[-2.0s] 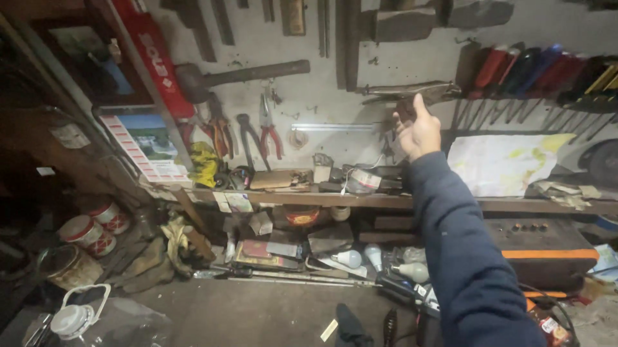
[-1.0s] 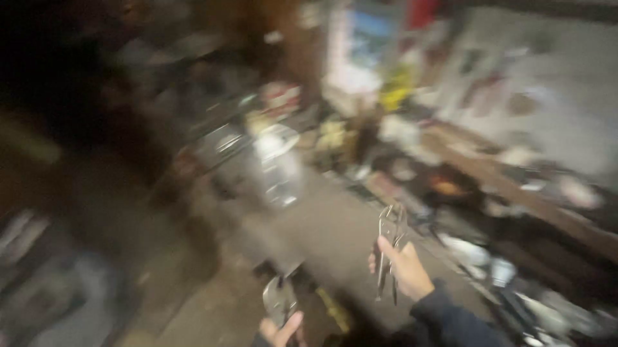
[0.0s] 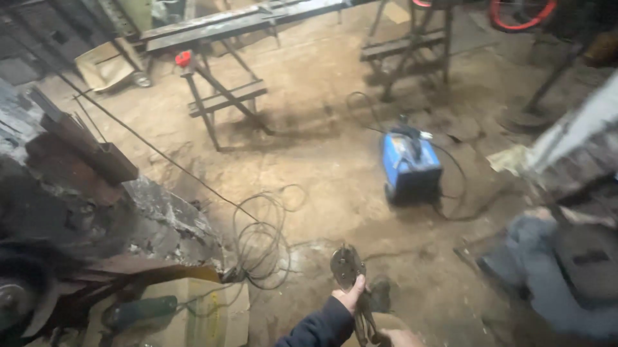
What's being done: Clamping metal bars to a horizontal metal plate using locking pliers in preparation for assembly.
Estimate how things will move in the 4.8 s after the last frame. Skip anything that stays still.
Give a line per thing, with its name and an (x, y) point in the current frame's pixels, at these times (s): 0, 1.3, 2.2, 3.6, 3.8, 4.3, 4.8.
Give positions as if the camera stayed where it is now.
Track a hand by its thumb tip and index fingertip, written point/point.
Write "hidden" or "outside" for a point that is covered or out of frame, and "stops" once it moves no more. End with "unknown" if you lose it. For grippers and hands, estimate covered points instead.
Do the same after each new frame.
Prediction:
shiny silver locking pliers: hidden (191, 67) (162, 48) (130, 56) stops
worn steel locking pliers: (355, 294) (193, 149) (153, 103) (175, 68) (177, 76) (166, 69) (164, 68)
left hand: (363, 284)/(368, 293) (191, 145)/(174, 146) (151, 99)/(149, 103) (170, 74)/(176, 84) (177, 73)/(184, 79) (168, 65)/(170, 66) (168, 68)/(170, 68)
right hand: (377, 338)/(374, 337) (200, 88)/(207, 84) (167, 64)/(177, 59) (173, 72)/(174, 82) (181, 83)/(184, 94) (175, 86)/(179, 92) (169, 80)/(172, 82)

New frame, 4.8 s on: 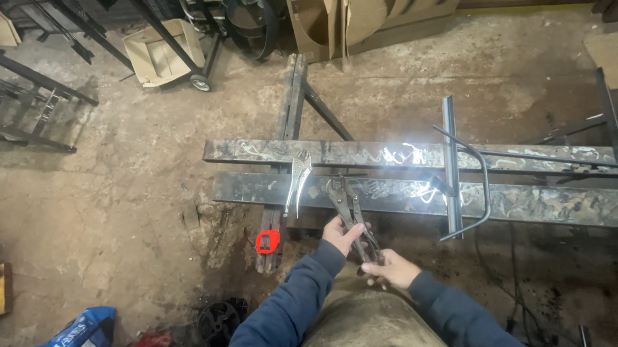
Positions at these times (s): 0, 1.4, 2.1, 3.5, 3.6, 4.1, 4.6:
worn steel locking pliers: (353, 222) (352, 219) (344, 236) (417, 252) (425, 248) (490, 248) (444, 252)
U-shaped bent metal rod: (486, 181) (486, 181) (486, 181) (476, 172) (473, 172) (472, 173) (468, 177)
left hand: (361, 227)/(360, 218) (357, 221)/(360, 211) (358, 235)/(359, 233) (431, 249)/(427, 240) (441, 251)/(437, 244) (498, 255)/(487, 243) (460, 256)/(458, 257)
right hand: (362, 268)/(362, 261) (365, 257)/(365, 247) (481, 245)/(493, 232) (461, 190)/(468, 183) (460, 190)/(466, 181) (462, 214)/(458, 173) (459, 222)/(454, 174)

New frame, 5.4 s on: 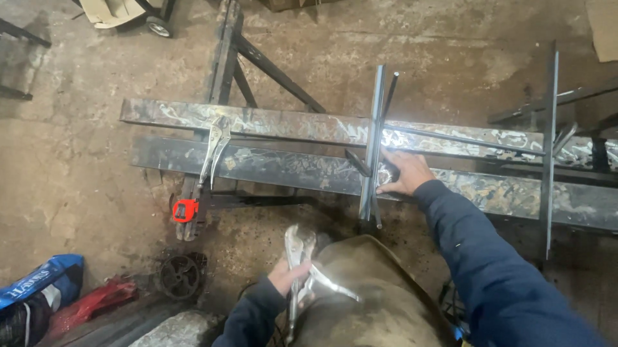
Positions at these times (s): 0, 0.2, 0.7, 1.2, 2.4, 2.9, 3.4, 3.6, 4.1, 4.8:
worn steel locking pliers: (299, 275) (290, 254) (362, 263) (382, 235) (384, 235) (357, 252) (346, 258) (343, 258) (315, 248) (313, 233)
U-shaped bent metal rod: (378, 152) (379, 156) (384, 149) (387, 152) (392, 149) (390, 150) (392, 150) stops
left hand: (304, 259)/(307, 252) (297, 258)/(304, 257) (369, 273)/(382, 254) (392, 243)/(402, 227) (392, 233)/(402, 236) (367, 259)/(376, 248) (350, 265)/(357, 250) (348, 264)/(356, 248) (323, 255)/(342, 235) (337, 233)/(334, 194)
right hand: (378, 194)/(382, 145) (379, 196)/(383, 146) (379, 190)/(381, 144) (380, 189)/(383, 144) (381, 190)/(385, 145) (382, 189)/(387, 145) (383, 188)/(388, 143) (387, 185)/(393, 142) (420, 173)/(423, 171) (388, 269)/(395, 264)

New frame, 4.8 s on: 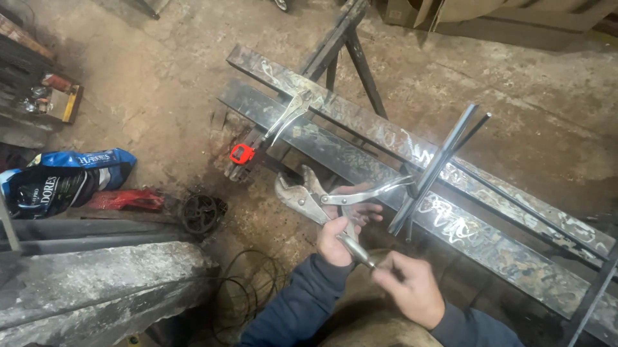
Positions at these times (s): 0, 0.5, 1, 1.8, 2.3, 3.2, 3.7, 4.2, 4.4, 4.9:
worn steel locking pliers: (323, 212) (278, 230) (355, 265) (384, 255) (386, 254) (387, 255) (340, 264) (309, 221) (316, 223) (327, 238)
U-shaped bent metal rod: (435, 173) (435, 173) (423, 178) (424, 174) (425, 174) (426, 174) (429, 178) (440, 193) stops
left hand: (344, 219)/(357, 188) (287, 237)/(302, 220) (359, 279)/(375, 262) (391, 266)/(405, 256) (393, 260)/(406, 256) (392, 254)/(400, 265) (344, 272)/(360, 267) (325, 229)/(339, 202) (320, 226)/(328, 197) (338, 237)/(343, 211)
right hand: (372, 276)/(381, 276) (430, 231)/(435, 231) (408, 213)/(428, 180) (406, 209)/(424, 179) (405, 209)/(424, 178) (406, 208)/(424, 179) (415, 211)/(433, 182) (374, 295)/(386, 268) (372, 292)/(385, 267) (387, 277)/(385, 290)

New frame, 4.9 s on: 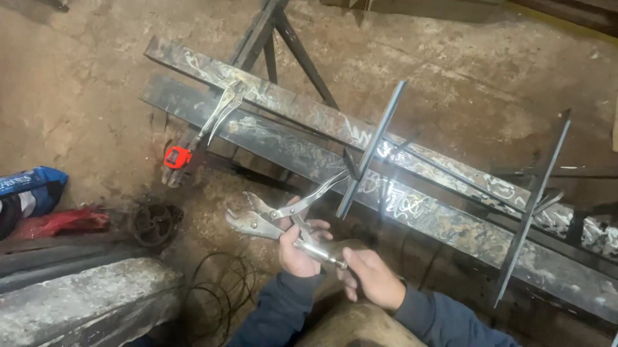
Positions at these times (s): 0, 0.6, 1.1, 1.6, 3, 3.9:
worn steel locking pliers: (282, 229) (262, 249) (259, 249) (284, 222) (326, 219) (302, 225)
U-shaped bent metal rod: (388, 178) (422, 172) (382, 183) (388, 180) (365, 155) (372, 155)
thin straight metal rod: (462, 180) (462, 180) (462, 180) (462, 180) (431, 175) (440, 178)
left hand: (293, 226)/(296, 199) (264, 252)/(283, 234) (262, 251)/(284, 239) (286, 236)/(308, 214) (328, 240)/(346, 216) (309, 245)/(325, 222)
right hand: (345, 258)/(346, 271) (395, 232)/(383, 238) (402, 231)/(376, 231) (424, 230)/(415, 230) (427, 179)/(440, 176) (364, 188)/(379, 150)

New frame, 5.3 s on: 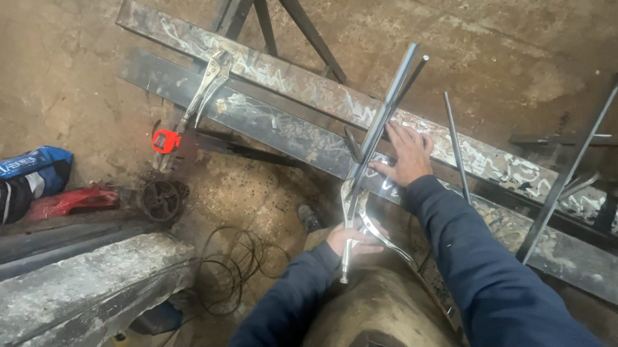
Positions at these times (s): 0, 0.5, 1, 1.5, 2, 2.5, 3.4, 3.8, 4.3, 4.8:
left hand: (364, 238)/(378, 223) (364, 226)/(375, 222) (363, 218)/(374, 227) (357, 238)/(369, 240) (360, 239)/(379, 222) (365, 237)/(378, 225) (365, 223)/(371, 228) (366, 224)/(370, 230) (367, 223)/(368, 231) (366, 224)/(364, 234)

